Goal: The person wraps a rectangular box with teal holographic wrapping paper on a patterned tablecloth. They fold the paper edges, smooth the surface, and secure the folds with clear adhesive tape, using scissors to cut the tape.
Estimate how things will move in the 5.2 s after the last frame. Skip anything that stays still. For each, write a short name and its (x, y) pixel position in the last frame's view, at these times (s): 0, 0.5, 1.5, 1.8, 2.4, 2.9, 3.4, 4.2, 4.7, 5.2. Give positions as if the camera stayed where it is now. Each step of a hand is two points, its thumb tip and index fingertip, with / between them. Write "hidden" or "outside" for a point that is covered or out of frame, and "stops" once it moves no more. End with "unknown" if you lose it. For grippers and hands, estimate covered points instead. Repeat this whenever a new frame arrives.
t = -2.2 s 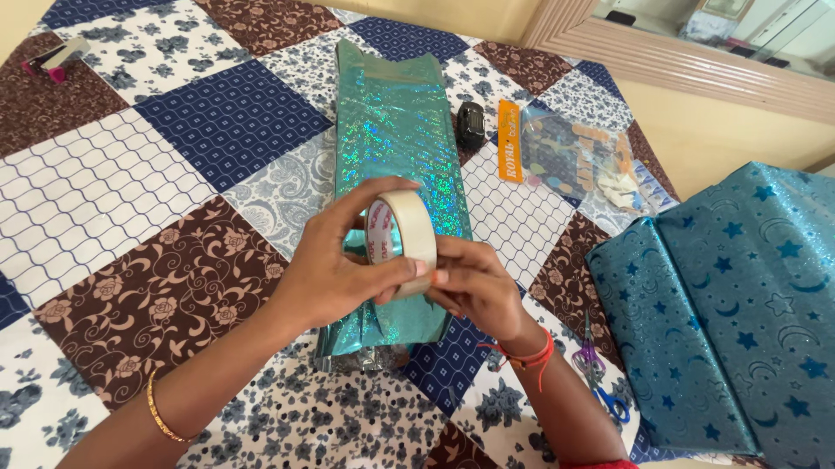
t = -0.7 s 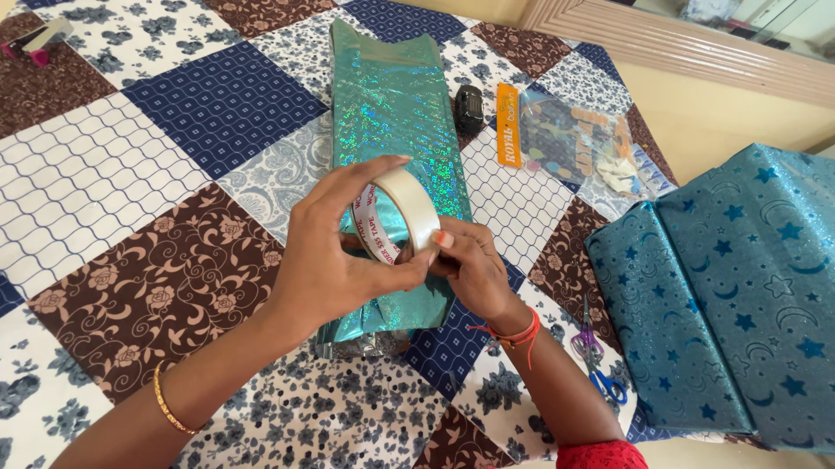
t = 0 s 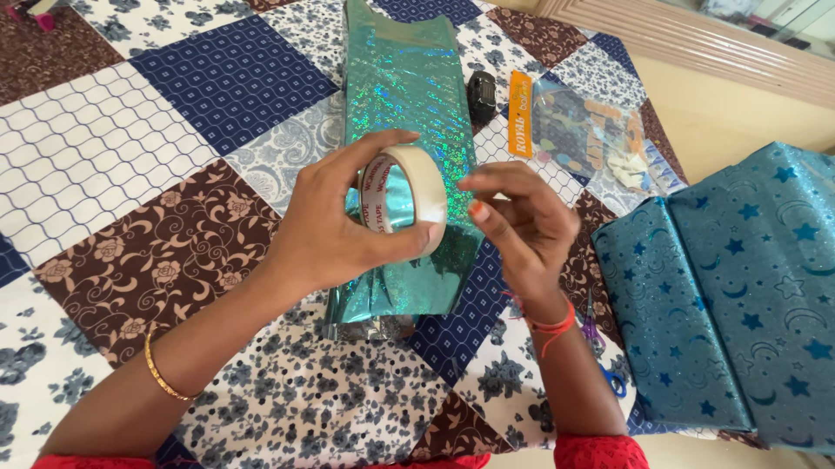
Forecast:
roll of clear adhesive tape: (402, 198) (406, 214) (437, 323) (433, 332) (395, 352) (394, 346) (397, 326) (407, 282) (417, 246) (403, 268)
blue-handled scissors: (612, 379) (612, 379) hidden hidden hidden hidden hidden (595, 356) (551, 371) (510, 333)
left hand: (431, 232)/(416, 138) (435, 249)/(420, 160) (420, 383)/(470, 276) (411, 390)/(450, 167) (355, 400)/(479, 200) (351, 390)/(474, 208) (352, 373)/(468, 192) (372, 326)/(463, 139) (394, 293)/(439, 97) (378, 311)/(425, 103)
right hand: (479, 204)/(478, 180) (453, 217)/(453, 208) (517, 172)/(515, 177) (501, 188)/(495, 190) (492, 207)/(484, 212) (490, 211)/(482, 217) (515, 336)/(507, 336) (583, 353)/(592, 335) (542, 383)/(551, 349) (509, 350)/(530, 346)

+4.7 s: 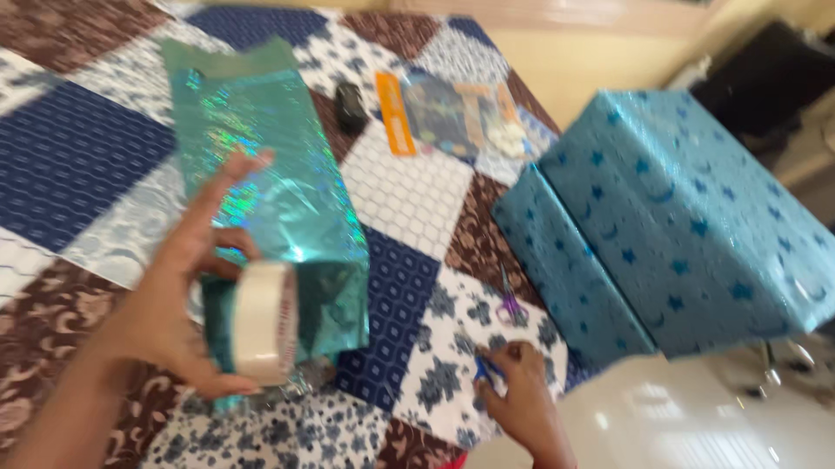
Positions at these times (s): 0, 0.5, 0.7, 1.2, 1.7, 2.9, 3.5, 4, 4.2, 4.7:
roll of clear adhesive tape: (265, 323) (264, 348) (260, 356) (279, 373) (286, 381) (291, 384) (289, 400) (292, 409) (290, 416) (279, 424)
blue-handled scissors: (485, 369) (442, 342) (446, 338) (469, 314) (411, 322) (411, 309) (455, 315) (463, 284) (453, 294) (453, 294)
strip of clear tape: hidden hidden hidden hidden hidden (318, 265) (306, 248) (309, 246) (313, 247) (305, 260)
left hand: (255, 382)/(240, 156) (234, 413)/(220, 169) (234, 424)/(214, 168) (251, 456)/(268, 194) outside/(288, 220) outside/(306, 232) outside/(272, 213) outside/(263, 206) outside/(279, 205) outside/(288, 208)
right hand: (481, 383)/(481, 346) (443, 360)/(462, 349) (449, 361)/(469, 339) (465, 333)/(455, 302) (411, 373)/(409, 316) (409, 339)/(410, 307) (460, 351)/(433, 287) (460, 300)/(482, 283) (461, 245)/(459, 237) (332, 244)/(327, 200)

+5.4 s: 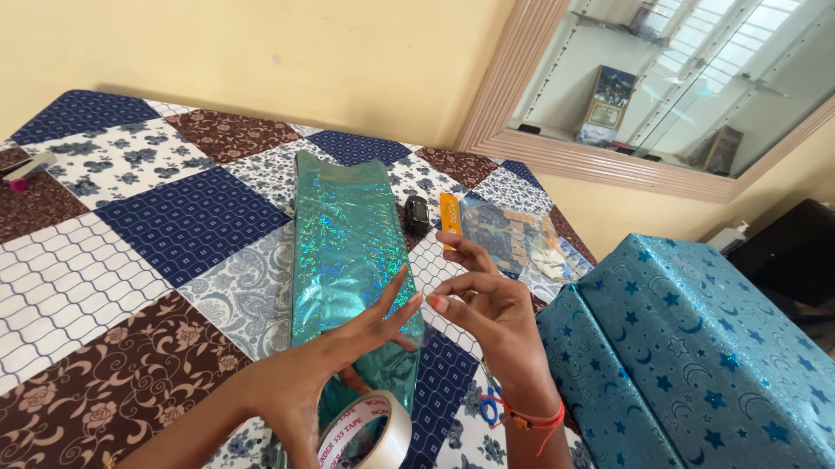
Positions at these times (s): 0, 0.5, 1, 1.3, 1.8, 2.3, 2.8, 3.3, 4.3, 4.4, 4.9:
roll of clear adhesive tape: (365, 436) (419, 466) (454, 351) (448, 368) stops
blue-handled scissors: (491, 400) (491, 400) (491, 400) (491, 400) (491, 400) (491, 400) (491, 400) (491, 400) (501, 400) (504, 397) (522, 358)
strip of clear tape: (423, 319) (556, 274) (619, 280) (582, 273) (440, 313) (414, 308) (413, 307) (416, 300) (343, 224) (367, 238) (387, 256)
left hand: outside/(416, 290) outside/(458, 328) (479, 378)/(510, 302) (510, 418)/(508, 392) (409, 322)/(424, 290) (395, 346)/(417, 282) (385, 345)/(421, 273) (383, 340)/(421, 267) (349, 257)/(331, 195) (365, 272)/(358, 210) (391, 292)/(383, 226)
right hand: (436, 306)/(435, 299) (567, 260)/(569, 256) (634, 270)/(639, 264) (593, 256)/(594, 250) (457, 304)/(454, 297) (435, 281)/(427, 275) (443, 278)/(440, 267) (446, 271)/(441, 261) (495, 421)/(518, 402) (502, 417)/(523, 402) (519, 378)/(521, 354)

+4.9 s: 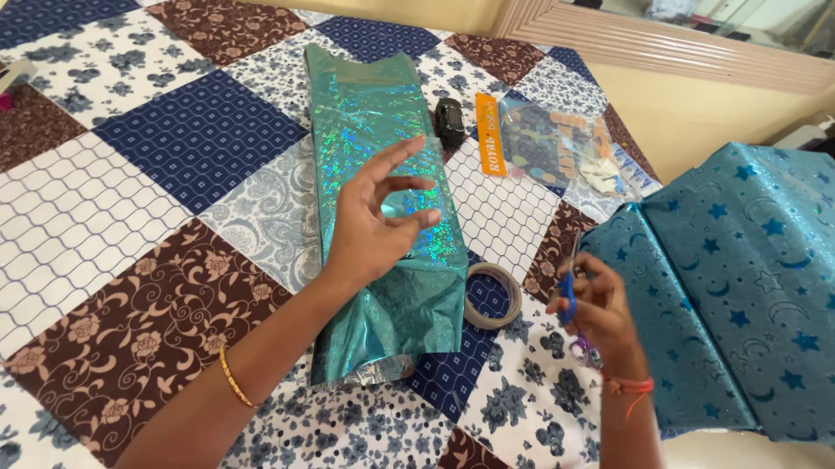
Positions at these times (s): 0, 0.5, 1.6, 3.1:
blue-handled scissors: (569, 284) (473, 275) (465, 263) (544, 267)
strip of clear tape: (429, 176) (435, 178) (439, 178) (462, 202)
left hand: (434, 218)/(424, 140) (435, 224)/(424, 143) (442, 223)/(430, 144) (455, 249)/(461, 166)
right hand: (566, 305)/(567, 280) (498, 292)/(448, 283) (463, 271)/(456, 272) (545, 273)/(557, 276)

